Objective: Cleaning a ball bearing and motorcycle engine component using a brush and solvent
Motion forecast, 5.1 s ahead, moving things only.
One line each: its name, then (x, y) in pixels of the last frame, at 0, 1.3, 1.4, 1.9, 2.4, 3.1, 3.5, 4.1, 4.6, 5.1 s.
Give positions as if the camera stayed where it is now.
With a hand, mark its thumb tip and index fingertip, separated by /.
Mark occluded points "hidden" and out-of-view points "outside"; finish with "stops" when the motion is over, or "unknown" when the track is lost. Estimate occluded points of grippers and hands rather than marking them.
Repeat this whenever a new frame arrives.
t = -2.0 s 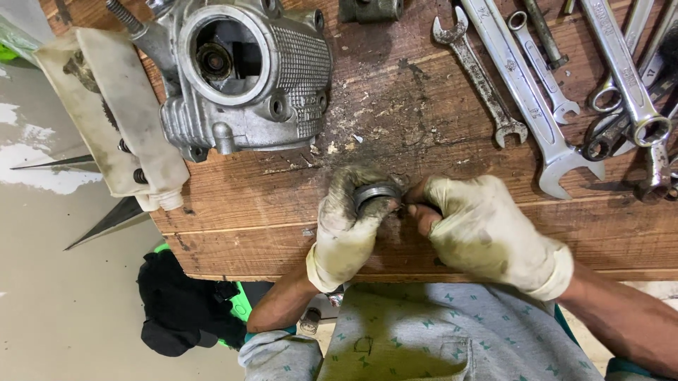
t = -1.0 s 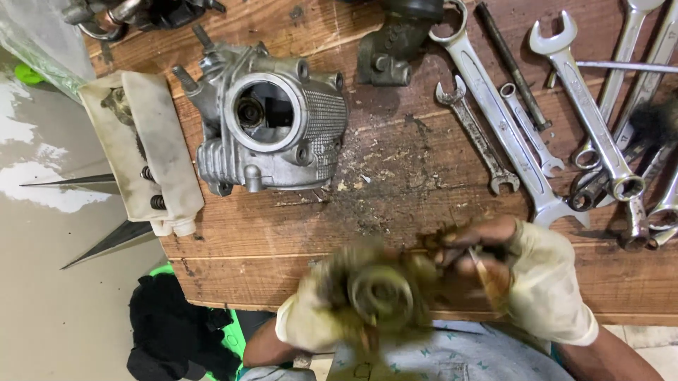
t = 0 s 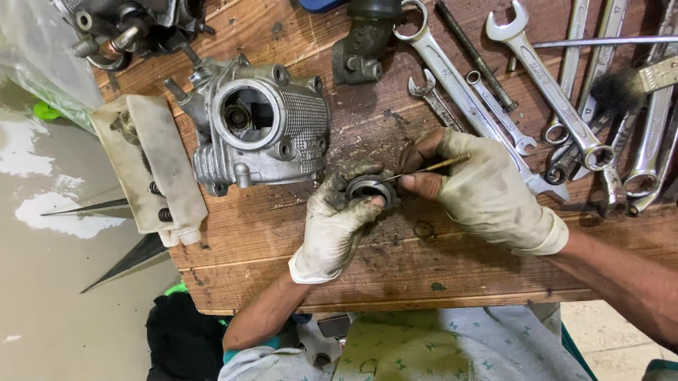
round metal tappet cap: (370, 192) (375, 184) (375, 185) (373, 187) (369, 183) (368, 169) (374, 178) (374, 197) (362, 197) (380, 177)
thin metal pick: (429, 168) hidden hidden hidden hidden (438, 175) (439, 173) (419, 171) (403, 169) hidden
left hand: (382, 202)/(375, 168) (378, 173)/(374, 160) (380, 175)/(374, 161) (375, 176)/(369, 165) (375, 172)/(369, 160) (380, 198)/(363, 141) (381, 207)/(372, 154) (365, 207)/(397, 157) (361, 191)/(392, 184) (361, 184)/(378, 145)
right hand: (403, 185)/(414, 167) (400, 175)/(384, 159) (401, 179)/(385, 163) (409, 189)/(403, 181) (405, 203)/(403, 192) (406, 167)/(409, 158) (414, 161)/(420, 150) (440, 166)/(419, 154) (410, 182)/(402, 168) (441, 160)/(430, 152)

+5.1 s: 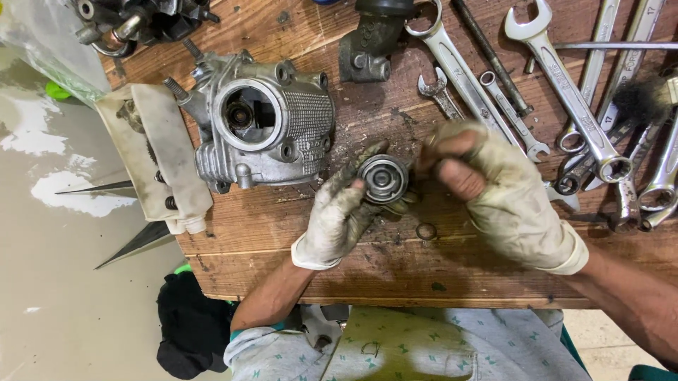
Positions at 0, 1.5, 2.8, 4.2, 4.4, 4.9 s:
thin metal pick: hidden (431, 182) hidden (429, 194) (435, 199) (431, 203)
left hand: (362, 186)/(382, 144) (354, 190)/(390, 155) (357, 202)/(379, 160) (348, 179)/(379, 151) (347, 176)/(380, 155) (345, 174)/(379, 153)
right hand: (445, 167)/(435, 157) (416, 182)/(416, 167) (416, 192)/(405, 183) (407, 192)/(412, 178) stops

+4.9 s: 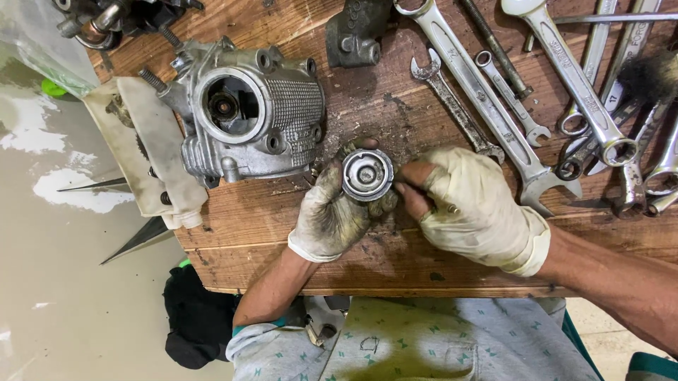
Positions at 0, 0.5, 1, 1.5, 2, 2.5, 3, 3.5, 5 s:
round metal tappet cap: (367, 175) (366, 174) (366, 178) (384, 198) (368, 183) (365, 175) (361, 178) (358, 185) (325, 164)
thin metal pick: (426, 195) (429, 193) (428, 192) (430, 174) (415, 191) (447, 173) (495, 135) (559, 167) hidden
left hand: (337, 167)/(373, 144) (336, 169)/(371, 144) (343, 171)/(376, 145) (373, 196)/(387, 177) (356, 180)/(363, 159) (344, 177)/(354, 154) (350, 179)/(356, 130) (339, 181)/(320, 128) (305, 177)/(315, 103)
right hand: (401, 188)/(404, 175) (395, 189)/(401, 178) (397, 186)/(404, 176) (401, 180)/(409, 170) (398, 190)/(400, 188) (409, 172)/(417, 166) (438, 133)/(445, 123) (454, 152)/(467, 144) (435, 138)/(452, 156)

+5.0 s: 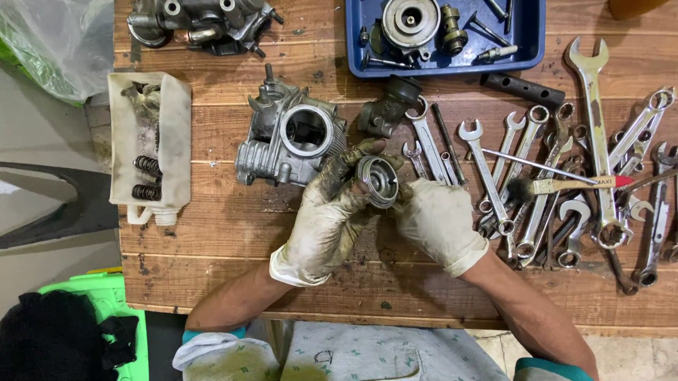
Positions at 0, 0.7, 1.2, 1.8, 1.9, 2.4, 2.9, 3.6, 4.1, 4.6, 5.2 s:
round metal tappet cap: (378, 181) (368, 209) (377, 211) (381, 210) (381, 206) (389, 158) (400, 152) (382, 162) (379, 147) (376, 154) (380, 150)
wooden paintbrush with red tip: (568, 185) (568, 185) (568, 185) (562, 202) (567, 189) (590, 195) (525, 252) (546, 206) (481, 277) (534, 230) (501, 251)
left hand: (370, 184)/(377, 144) (359, 205)/(357, 189) (373, 215)/(374, 195) (389, 214)/(391, 202) (389, 209)/(389, 192) (389, 126)/(392, 137) (408, 123)/(412, 135) (394, 127)/(397, 129) (392, 121)/(397, 116) stops
right hand: (408, 196)/(417, 211) (468, 265)/(479, 264) (571, 217)/(558, 171) (543, 192)/(550, 174) (533, 193)/(581, 150) (561, 165)/(586, 98) (455, 204)/(448, 185) (469, 168)/(464, 142) (460, 179)/(458, 156) (441, 194)/(427, 179) (409, 232)/(401, 216)

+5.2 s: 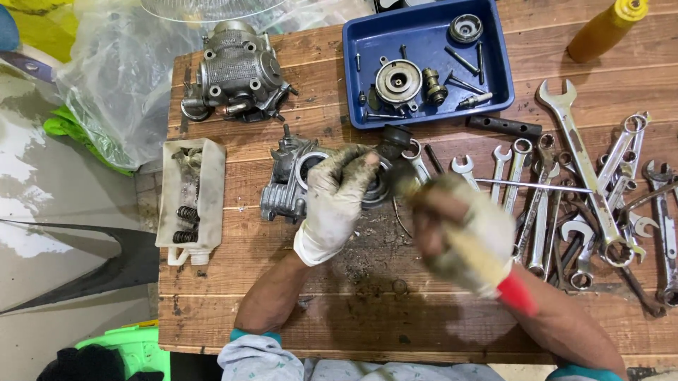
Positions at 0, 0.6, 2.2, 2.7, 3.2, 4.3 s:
round metal tappet cap: (371, 180) (386, 172) (368, 178) (370, 181) (380, 176) (370, 171)
wooden paintbrush with red tip: (466, 247) (520, 193) (452, 239) (478, 219) (538, 198) (443, 235)
left hand: (376, 155)/(379, 153) (391, 169)/(401, 146) (369, 160)/(371, 144) (368, 160)/(372, 150) (378, 165)/(388, 140) (367, 154)/(375, 147)
right hand: (398, 245)/(391, 233) (467, 170)/(477, 142) (453, 210)/(421, 212) (431, 204)/(421, 192) (479, 183)/(492, 156) (411, 224)/(400, 212)

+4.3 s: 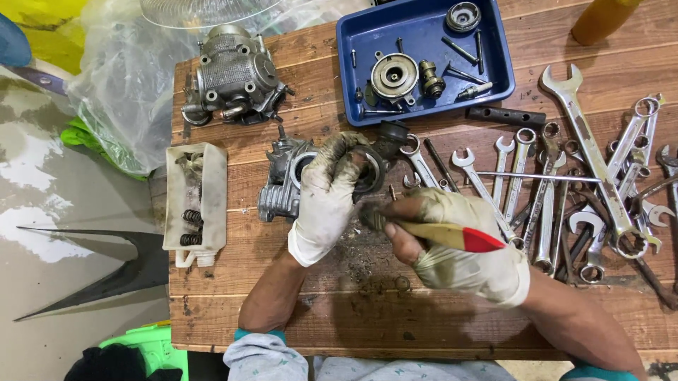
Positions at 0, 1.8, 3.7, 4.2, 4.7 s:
round metal tappet cap: (363, 169) (384, 169) (389, 176) (390, 173) (367, 163)
wooden paintbrush with red tip: (436, 233) (479, 188) (516, 212) (493, 197) (496, 200)
left hand: (359, 153)/(367, 145) (389, 167)/(402, 153) (388, 173)/(398, 158) (386, 174)/(394, 154) (363, 158)/(369, 148)
right hand: (403, 222)/(393, 210) (444, 181)/(440, 165) (449, 188)/(442, 179) (437, 176)/(435, 166) (444, 187)/(439, 172)

